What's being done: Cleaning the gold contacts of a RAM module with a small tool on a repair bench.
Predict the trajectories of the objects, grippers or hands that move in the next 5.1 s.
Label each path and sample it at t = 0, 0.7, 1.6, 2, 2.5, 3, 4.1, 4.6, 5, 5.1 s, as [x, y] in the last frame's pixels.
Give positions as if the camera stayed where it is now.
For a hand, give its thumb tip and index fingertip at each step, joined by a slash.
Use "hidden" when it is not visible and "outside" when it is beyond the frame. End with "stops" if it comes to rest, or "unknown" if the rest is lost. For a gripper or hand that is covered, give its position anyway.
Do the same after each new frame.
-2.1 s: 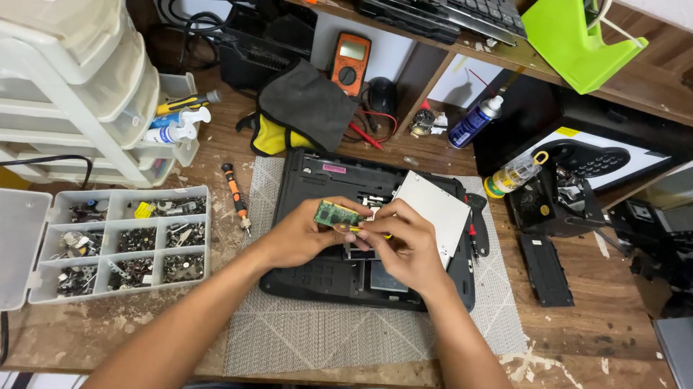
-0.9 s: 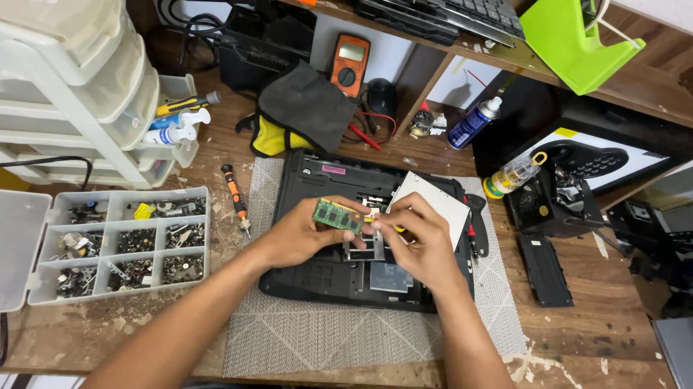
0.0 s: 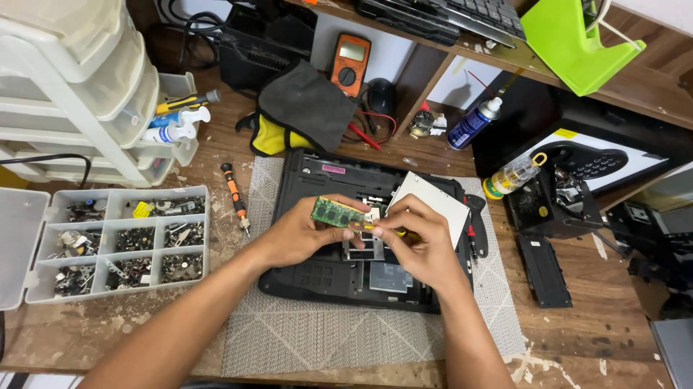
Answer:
small yellow-handled brush: [381, 228] [375, 240] [371, 241] [372, 232] [369, 234] [377, 225] [367, 231] [367, 221] [365, 222] [372, 217]
left hand: [355, 234]/[369, 210] [346, 238]/[369, 238] [348, 243]/[370, 238] [352, 236]/[368, 211] [354, 230]/[365, 209] [349, 225]/[356, 170] [342, 212]/[356, 177] [343, 211]/[358, 180] [343, 206]/[359, 180] [344, 208]/[362, 186]
right hand: [373, 225]/[372, 225] [370, 236]/[381, 242] [368, 238]/[383, 244] [372, 231]/[382, 237] [370, 232]/[379, 235] [375, 223]/[384, 227] [363, 228]/[373, 237] [363, 218]/[374, 226] [362, 219]/[371, 228] [369, 218]/[377, 227]

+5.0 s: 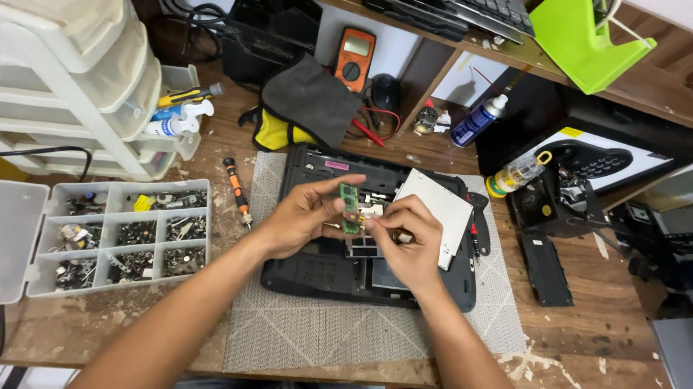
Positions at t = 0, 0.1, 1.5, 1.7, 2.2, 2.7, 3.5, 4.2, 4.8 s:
green RAM module: [350, 207] [352, 218] [346, 222] [346, 219] [346, 224] [350, 222] [350, 224] [350, 228] [355, 218]
small yellow-handled brush: [369, 219] [377, 214] [372, 214] [385, 210] [369, 215] [378, 215] [385, 206] [383, 212] [389, 208]
left hand: [347, 202]/[363, 177] [348, 204]/[366, 183] [343, 198]/[366, 183] [343, 194]/[364, 180] [346, 202]/[369, 187] [351, 209]/[376, 184] [351, 210]/[375, 191] [349, 214]/[373, 207] [353, 216]/[369, 184]
right hand: [366, 215]/[376, 225] [373, 215]/[381, 225] [373, 214]/[379, 224] [387, 207]/[397, 218] [367, 214]/[373, 219] [371, 213]/[373, 209] [386, 207]/[386, 208] [382, 210]/[379, 219] [391, 208]/[387, 217]

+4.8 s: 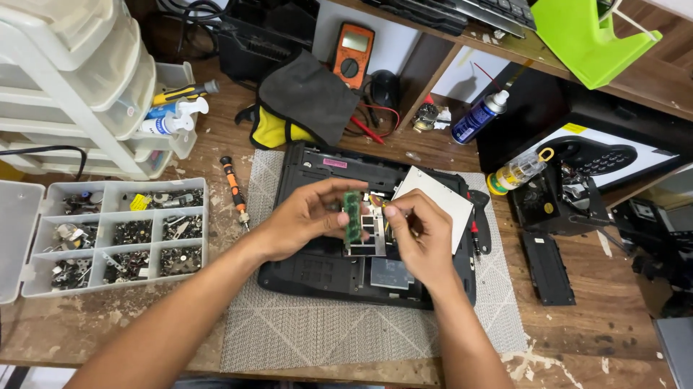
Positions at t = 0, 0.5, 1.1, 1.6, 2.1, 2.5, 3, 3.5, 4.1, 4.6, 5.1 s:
green RAM module: [352, 217] [354, 213] [357, 220] [355, 216] [354, 215] [348, 202] [347, 200] [349, 203] [344, 196] stops
small yellow-handled brush: [387, 206] [366, 221] [368, 213] [368, 217] [368, 218] [372, 212] [371, 216] [370, 216] [376, 213] [377, 214] [369, 212]
left hand: [350, 215]/[367, 182] [353, 223]/[358, 194] [355, 229]/[358, 201] [353, 226]/[357, 200] [353, 222]/[357, 195] [347, 208]/[349, 180] [346, 206]/[346, 176] [349, 211]/[351, 183] [341, 199]/[342, 173] stops
right hand: [388, 207]/[384, 215] [368, 217]/[362, 226] [369, 213]/[366, 220] [370, 215]/[367, 224] [370, 215]/[367, 226] [372, 210]/[370, 218] [372, 214]/[370, 225] [372, 214]/[368, 224] [377, 210]/[373, 218] [379, 212]/[376, 221] [370, 211]/[368, 219]

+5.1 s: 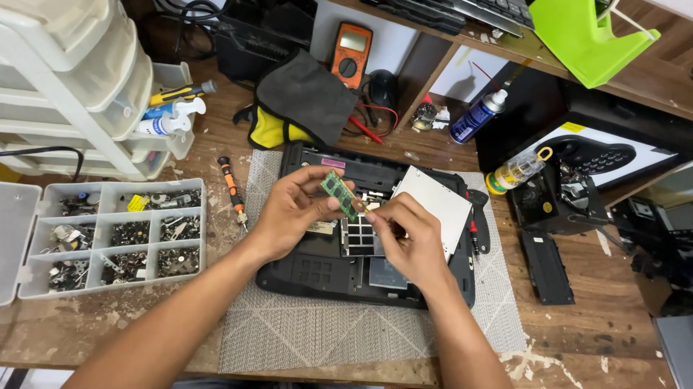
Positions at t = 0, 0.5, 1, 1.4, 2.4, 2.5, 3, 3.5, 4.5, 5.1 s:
green RAM module: [340, 196] [343, 199] [347, 203] [351, 211] [354, 223] [356, 224] [354, 225] [355, 223] [352, 211] [347, 204]
left hand: [340, 200]/[342, 169] [343, 204]/[345, 171] [346, 209]/[350, 177] [351, 219]/[356, 187] [359, 232]/[365, 202] [359, 231]/[367, 203] [357, 234]/[364, 204] [356, 228]/[364, 198] [351, 221]/[358, 188] [347, 211]/[351, 178]

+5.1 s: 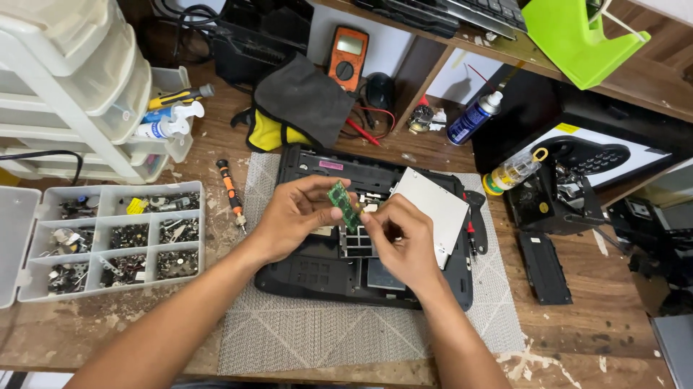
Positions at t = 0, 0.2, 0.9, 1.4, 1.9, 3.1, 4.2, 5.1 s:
green RAM module: [344, 205] [343, 202] [335, 193] [335, 191] [335, 190] [334, 195] [340, 202] [346, 209]
left hand: [344, 213]/[348, 179] [342, 209]/[346, 176] [334, 197]/[336, 166] [333, 195]/[334, 164] [334, 196]/[333, 167] [335, 198]/[337, 167] [344, 213]/[346, 186] [347, 217]/[353, 188]

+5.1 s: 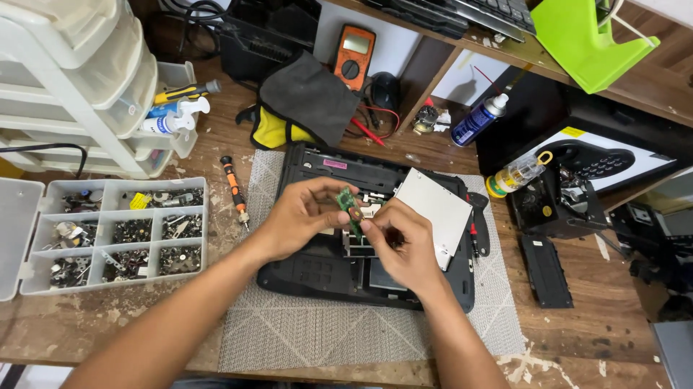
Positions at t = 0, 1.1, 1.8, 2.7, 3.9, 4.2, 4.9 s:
green RAM module: [350, 209] [357, 228] [359, 227] [348, 210] [358, 229] [357, 229] [349, 209]
small yellow-handled brush: [361, 218] [373, 211] [369, 213] [356, 217] [364, 212] [377, 207] [361, 209]
left hand: [350, 216]/[356, 188] [361, 237]/[371, 208] [360, 238]/[369, 209] [352, 220]/[354, 190] [362, 245]/[369, 216] [361, 234]/[371, 207] [350, 215]/[356, 184]
right hand: [364, 219]/[370, 235] [377, 211]/[380, 227] [374, 214]/[373, 231] [359, 219]/[364, 236] [367, 215]/[370, 230] [382, 210]/[381, 227] [363, 213]/[369, 229]

